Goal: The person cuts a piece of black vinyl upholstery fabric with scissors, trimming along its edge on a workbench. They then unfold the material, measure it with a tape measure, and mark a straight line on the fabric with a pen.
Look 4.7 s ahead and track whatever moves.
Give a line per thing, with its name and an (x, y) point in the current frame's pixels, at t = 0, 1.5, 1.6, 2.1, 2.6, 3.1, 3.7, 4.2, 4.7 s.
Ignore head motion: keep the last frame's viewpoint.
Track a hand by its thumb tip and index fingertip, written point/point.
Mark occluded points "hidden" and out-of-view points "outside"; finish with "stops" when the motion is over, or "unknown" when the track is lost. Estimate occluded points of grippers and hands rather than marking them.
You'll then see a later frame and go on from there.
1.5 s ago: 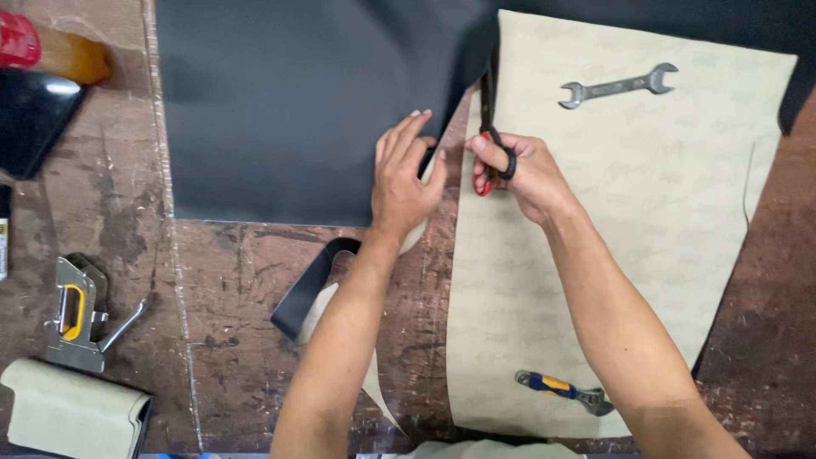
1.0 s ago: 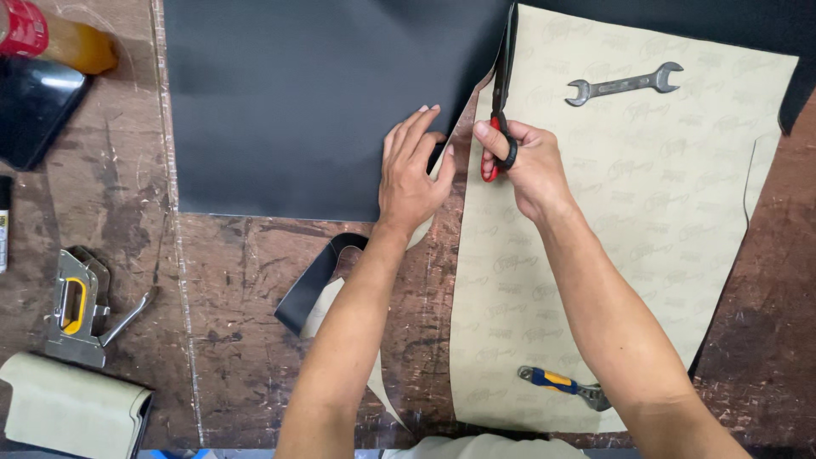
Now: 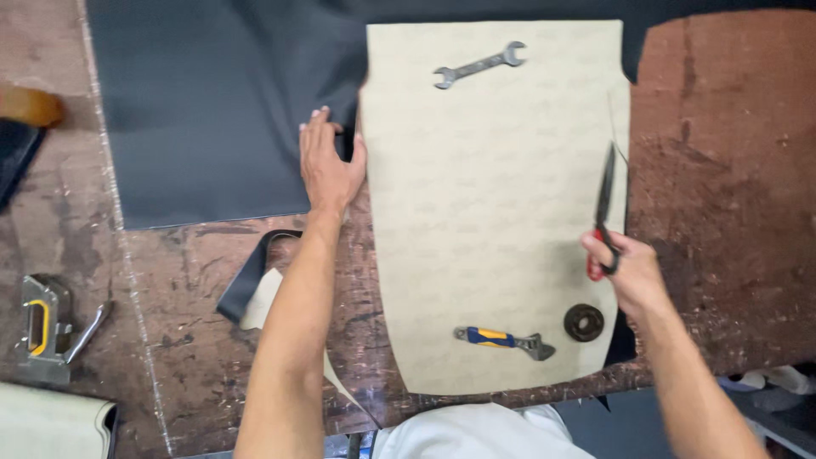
red and black handled scissors: (602, 223) (648, 29) (658, 22) (732, 140) (737, 224) (631, 221) (464, 215) (426, 195) (457, 217)
vinyl offcut with pointed beige end: (255, 291) (255, 291) (255, 291) (255, 291) (255, 291) (255, 291) (300, 291) (396, 343) (313, 418)
thin black vinyl offcut: (631, 61) (631, 61) (631, 61) (644, 98) (636, 331) (651, 343) stops
left hand: (356, 138)/(341, 127) (591, 108)/(589, 80) (593, 106)/(590, 76) (623, 146)/(616, 111) (628, 355)/(613, 344) (420, 342)/(406, 335) (312, 276)/(269, 260) (416, 356)/(409, 336) (284, 453)/(276, 444)
right hand: (584, 241)/(582, 245) (663, 69)/(636, 56) (668, 65)/(643, 51) (725, 175)/(719, 154) (720, 255)/(710, 238) (624, 248)/(615, 229) (501, 236)/(499, 206) (469, 209)/(461, 189) (489, 246)/(486, 217)

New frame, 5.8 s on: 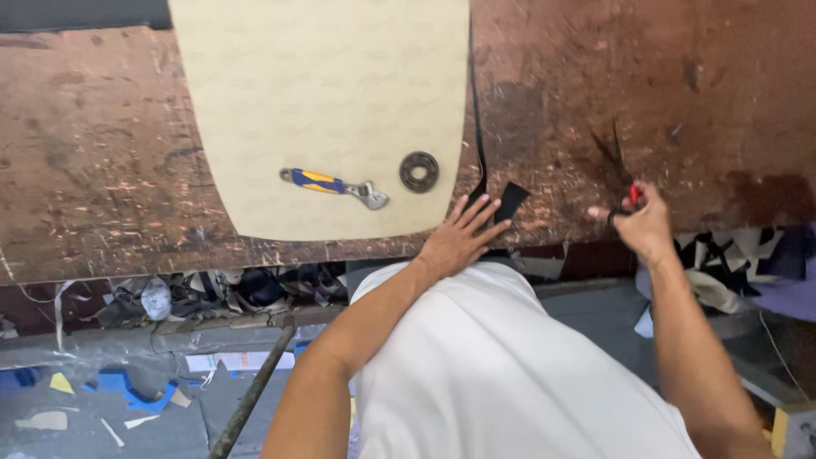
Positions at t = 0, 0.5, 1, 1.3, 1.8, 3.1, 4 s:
red and black handled scissors: (624, 179) (639, 119) stops
black vinyl panel with beige backing: (329, 70) (329, 70) (329, 70) (329, 70) (354, 52) (306, 142) (320, 117)
silver open-end wrench: hidden hidden hidden hidden hidden (381, 71) (473, 89)
blue and yellow adjustable wrench: (333, 186) (333, 186) (333, 186) (331, 185) (525, 128) (615, 105) (615, 105)
dark metal bearing ring: (418, 171) (418, 171) (418, 171) (422, 172) (561, 158) (641, 164) (641, 164)
thin black vinyl offcut: (502, 204) (435, 243) (310, 280) hidden hidden hidden hidden
left hand: (488, 252)/(513, 219) (417, 279)/(425, 264) (327, 272)/(311, 265) (359, 210)/(358, 210) (397, 187)/(390, 184) (212, 249)/(167, 180) (159, 169)/(128, 113)
right hand: (592, 210)/(627, 187) (616, 156)/(654, 119) (483, 131)/(486, 99) (374, 190)/(360, 163) (531, 141)/(540, 128) (473, 112)/(487, 110) (516, 166)/(544, 143)

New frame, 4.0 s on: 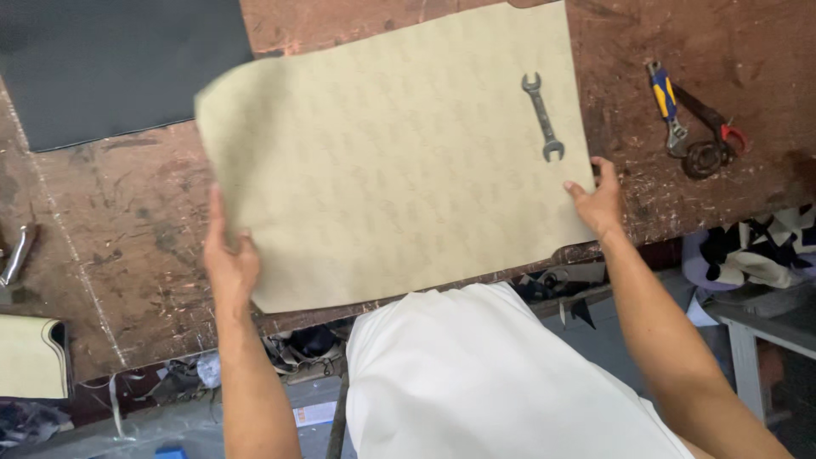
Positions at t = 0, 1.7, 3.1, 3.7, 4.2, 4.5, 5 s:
black vinyl panel with beige backing: (402, 166) (409, 176) (437, 175) stops
silver open-end wrench: (542, 117) (527, 126) stops
black tape measure: hidden hidden (531, 306) (502, 313) (489, 300) (487, 301) (491, 295)
left hand: (245, 238)/(217, 190) (532, 265)/(528, 244) (537, 293)/(520, 290) (504, 298)/(499, 302) (492, 285)/(486, 290) (491, 286)/(485, 291) (494, 277)/(490, 288)

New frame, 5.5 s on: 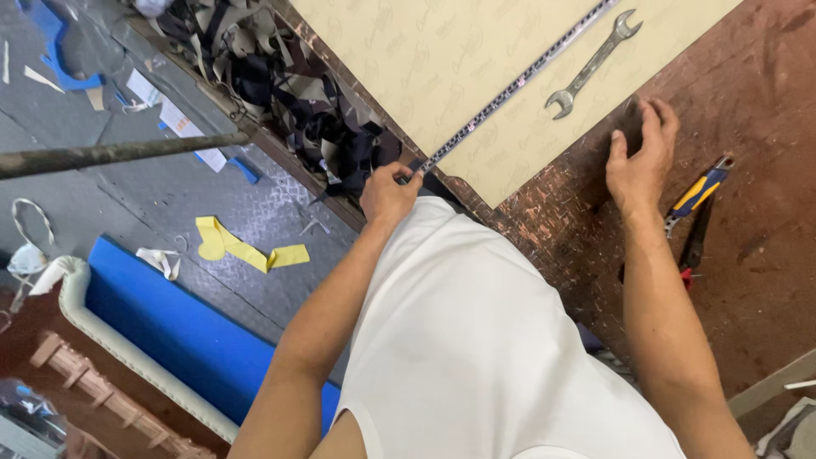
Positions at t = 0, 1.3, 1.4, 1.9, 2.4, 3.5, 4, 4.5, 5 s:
black tape measure: (402, 177) outside outside outside outside outside outside (377, 43) (478, 183)
left hand: (421, 176)/(410, 176) outside outside outside outside outside outside (408, 68)/(420, 35) (484, 151)/(492, 148)
right hand: (617, 137)/(640, 101) (556, 247)/(587, 247) (545, 258)/(574, 257) (500, 260)/(529, 263) (482, 238)/(509, 247) (490, 146)/(514, 154) (569, 229)/(569, 206) (454, 155)/(444, 160) (490, 179)/(486, 166)

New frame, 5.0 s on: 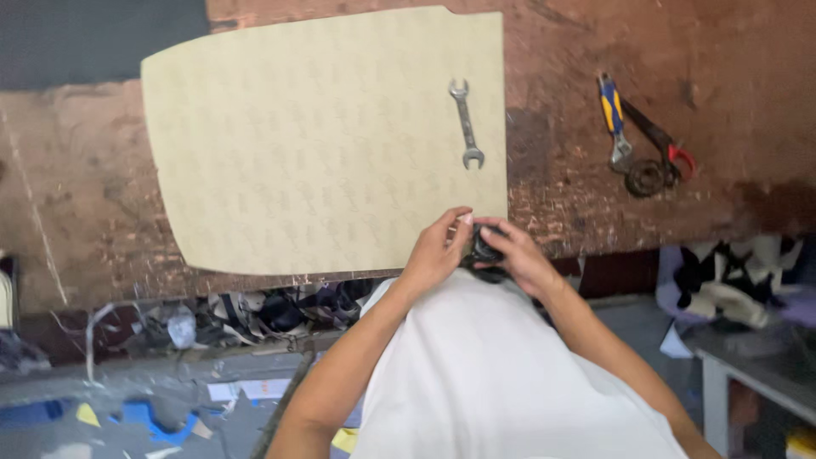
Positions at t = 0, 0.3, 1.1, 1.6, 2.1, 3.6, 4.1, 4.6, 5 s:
black vinyl panel with beige backing: (331, 147) (331, 147) (331, 147) (331, 147) (340, 161) (328, 156) (353, 153) (354, 136) (354, 136)
silver open-end wrench: (465, 124) (465, 124) (551, 139) (627, 134) (674, 154) stops
black tape measure: (485, 242) (549, 240) (697, 162) (716, 160) (716, 160) hidden hidden hidden hidden
white marking pen: hidden outside outside outside outside (469, 97) (533, 209) (600, 210) (667, 190)
left hand: (465, 221)/(467, 212) (443, 174)/(436, 162) (525, 159)/(501, 135) (622, 180)/(585, 130) (476, 179)/(452, 175) unknown
right hand: (488, 229)/(476, 223) (548, 233)/(550, 220) (691, 157)/(696, 141) outside outside (455, 113)/(446, 95) (514, 210)/(523, 208) (588, 216)/(581, 212) (736, 198)/(733, 198)

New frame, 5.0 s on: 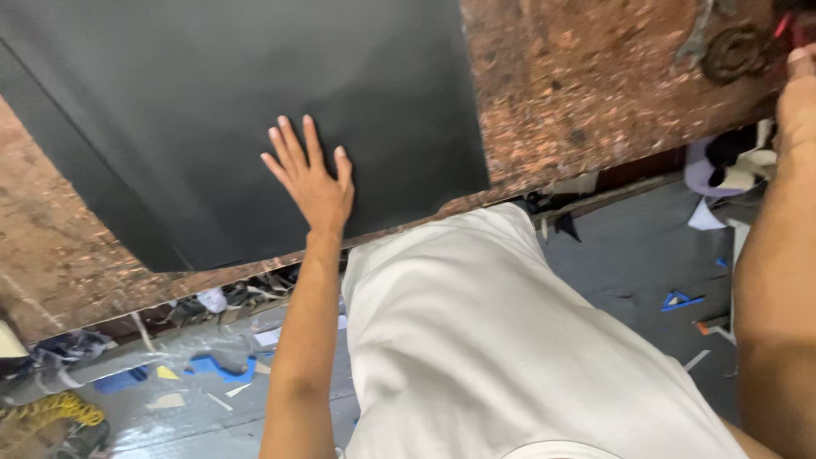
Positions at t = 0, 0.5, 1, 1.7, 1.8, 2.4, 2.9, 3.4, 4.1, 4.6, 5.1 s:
black tape measure: hidden outside (630, 40) (350, 125) (355, 122) outside outside outside outside outside outside
white marking pen: (694, 63) outside (658, 35) (384, 103) (388, 90) outside outside outside outside outside outside
left hand: (338, 151)/(306, 118) (332, 155)/(296, 125) (350, 144)/(312, 114) (370, 129)/(346, 106) (374, 128)/(350, 104) outside outside outside outside outside outside
right hand: (794, 43)/(791, 42) (763, 5)/outside unknown

